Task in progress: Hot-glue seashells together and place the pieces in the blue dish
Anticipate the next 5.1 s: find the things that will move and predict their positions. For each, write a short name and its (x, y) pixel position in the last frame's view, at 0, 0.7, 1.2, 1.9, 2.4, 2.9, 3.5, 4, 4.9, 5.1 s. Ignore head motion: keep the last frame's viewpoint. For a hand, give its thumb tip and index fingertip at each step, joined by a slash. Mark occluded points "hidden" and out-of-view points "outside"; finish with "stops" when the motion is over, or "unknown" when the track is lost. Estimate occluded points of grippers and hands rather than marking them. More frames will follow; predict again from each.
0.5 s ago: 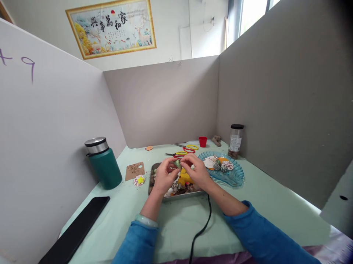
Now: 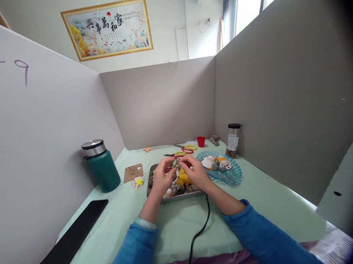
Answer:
left hand: (176, 168)/(174, 160) (176, 169)/(175, 164) (176, 168)/(175, 159) (177, 169)/(177, 160) (178, 169)/(176, 160) (179, 169)/(178, 160) (178, 168)/(177, 160) (172, 162)/(174, 162) (181, 171)/(178, 163) (181, 170)/(178, 163)

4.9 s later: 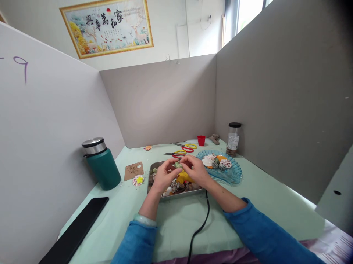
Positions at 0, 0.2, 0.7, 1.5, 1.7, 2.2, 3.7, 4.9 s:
left hand: (181, 169)/(178, 161) (181, 169)/(179, 161) (181, 168)/(178, 160) (181, 169)/(178, 161) (181, 169)/(178, 162) (180, 170)/(179, 162) (176, 163)/(176, 159) (175, 163)/(177, 162)

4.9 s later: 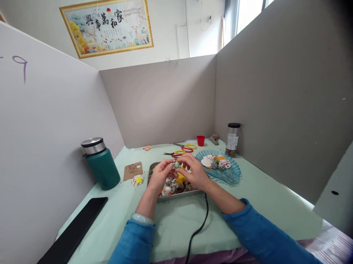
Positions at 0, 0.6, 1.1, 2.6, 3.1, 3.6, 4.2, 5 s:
small green seashell piece: (176, 165) (179, 162) (201, 147) (229, 166) stops
left hand: (174, 164)/(176, 162) (177, 167)/(177, 162) (177, 165)/(177, 163) (177, 165)/(177, 166) (174, 162)/(172, 173) (97, 203)/(98, 197) (91, 221)/(86, 207) (158, 185)/(160, 185)
right hand: (178, 169)/(177, 163) (180, 165)/(178, 160) (201, 150)/(201, 146) (228, 161)/(226, 161) (224, 162)/(227, 163) (221, 160)/(226, 161) (219, 158)/(223, 159) (187, 183)/(187, 177)

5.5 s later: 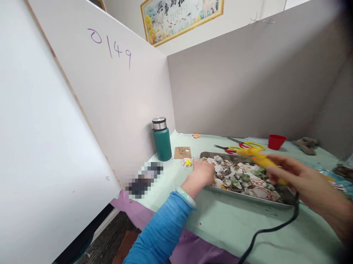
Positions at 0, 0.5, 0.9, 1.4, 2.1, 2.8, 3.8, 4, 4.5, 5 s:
yellow hot glue gun: (263, 161) (280, 151) (277, 153) (277, 153) (269, 155) (266, 157) (269, 153) (271, 154) (270, 159) (262, 162)
orange scallop shell: hidden (213, 172) (216, 173) (213, 172) (215, 173) (217, 163) (253, 171) (255, 173) (232, 160) (224, 155)
left hand: (211, 178)/(210, 173) (210, 167)/(214, 167) (210, 174)/(217, 167) (209, 157)/(214, 156) (212, 163)/(215, 165) (213, 158)/(212, 160) (252, 163)/(250, 160) (258, 166)/(254, 167) (235, 155)/(233, 160) (228, 150)/(225, 155)
right hand: (265, 167)/(264, 160) (261, 160)/(267, 170) (256, 161)/(264, 169) (262, 160)/(263, 163) (259, 165)/(257, 162) (259, 165)/(256, 163) (255, 162)/(253, 158) (256, 162)/(256, 159) (262, 164)/(254, 165) (255, 169)/(250, 172)

